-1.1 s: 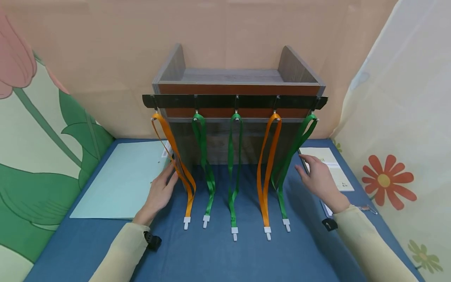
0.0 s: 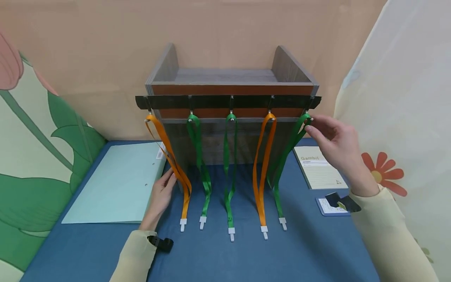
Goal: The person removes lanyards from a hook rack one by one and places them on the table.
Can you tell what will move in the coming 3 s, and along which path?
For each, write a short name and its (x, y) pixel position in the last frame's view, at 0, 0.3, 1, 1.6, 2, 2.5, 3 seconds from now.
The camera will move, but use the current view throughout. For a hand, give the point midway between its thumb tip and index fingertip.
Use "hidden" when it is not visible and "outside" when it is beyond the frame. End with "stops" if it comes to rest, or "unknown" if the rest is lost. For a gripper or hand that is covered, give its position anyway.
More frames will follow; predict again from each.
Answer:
green lanyard: (279, 167) (280, 167) (286, 163) (303, 161) (317, 153) (332, 126) (334, 116)
right hand: (304, 122) (306, 121) (313, 120) (335, 99) (354, 84) (369, 61) (364, 52)

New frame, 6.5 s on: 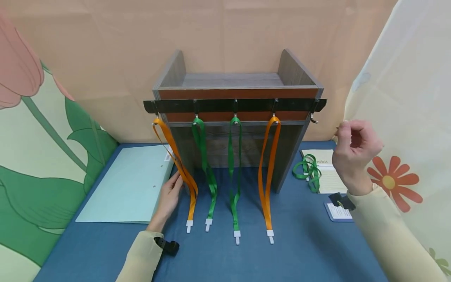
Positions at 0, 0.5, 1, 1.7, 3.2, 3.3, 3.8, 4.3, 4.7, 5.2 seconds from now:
orange lanyard: (267, 178) (267, 178) (267, 177) (270, 177) (334, 147) (339, 147) (356, 154) (375, 153) (378, 159) (354, 175)
right hand: (333, 124) (281, 127) (275, 122) (279, 123) (366, 77) (372, 77) (398, 81) (426, 79) (416, 91) (378, 132)

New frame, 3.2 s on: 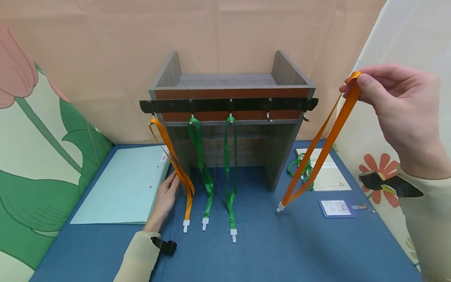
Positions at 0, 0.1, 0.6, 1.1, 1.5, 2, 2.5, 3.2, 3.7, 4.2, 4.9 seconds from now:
orange lanyard: (326, 145) (331, 145) (347, 151) (365, 150) (368, 157) (346, 172) (338, 183) (335, 191) (335, 193) (331, 194) (322, 201)
right hand: (354, 77) (359, 77) (384, 80) (410, 79) (402, 90) (367, 130) (351, 160) (343, 169) (348, 174) (345, 177) (325, 191)

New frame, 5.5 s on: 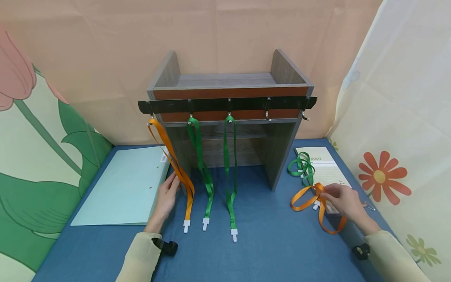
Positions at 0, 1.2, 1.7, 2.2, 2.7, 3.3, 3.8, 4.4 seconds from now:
green lanyard: (230, 178) (230, 178) (230, 178) (230, 178) (230, 177) (232, 176) (244, 169) (272, 153)
right hand: (318, 192) (285, 165) (250, 146) (233, 127) (229, 123) (236, 125) (257, 113) (290, 95)

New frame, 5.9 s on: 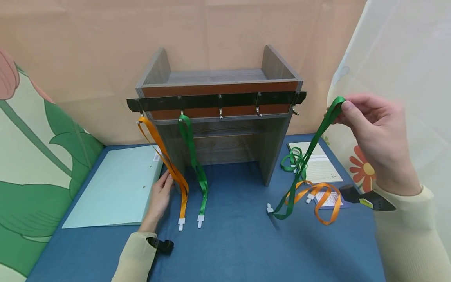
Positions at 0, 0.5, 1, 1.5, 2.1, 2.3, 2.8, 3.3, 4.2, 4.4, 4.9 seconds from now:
green lanyard: (304, 163) (306, 177) (287, 190) (279, 206) (278, 210) (278, 211) (275, 213) (265, 218) stops
right hand: (336, 106) (319, 132) (295, 152) (284, 177) (279, 200) (278, 205) (276, 212) (262, 184) (198, 145) (192, 137) (183, 126)

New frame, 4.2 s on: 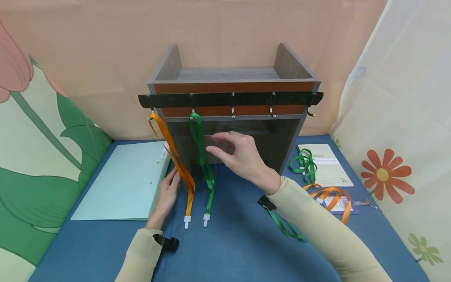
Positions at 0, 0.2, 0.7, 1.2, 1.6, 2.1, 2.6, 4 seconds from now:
green lanyard: (206, 167) (206, 167) (206, 167) (205, 167) (208, 167) (214, 161) (220, 156) hidden
right hand: (208, 144) (202, 136) (194, 124) (192, 122) (196, 122) (208, 111) (223, 93) unknown

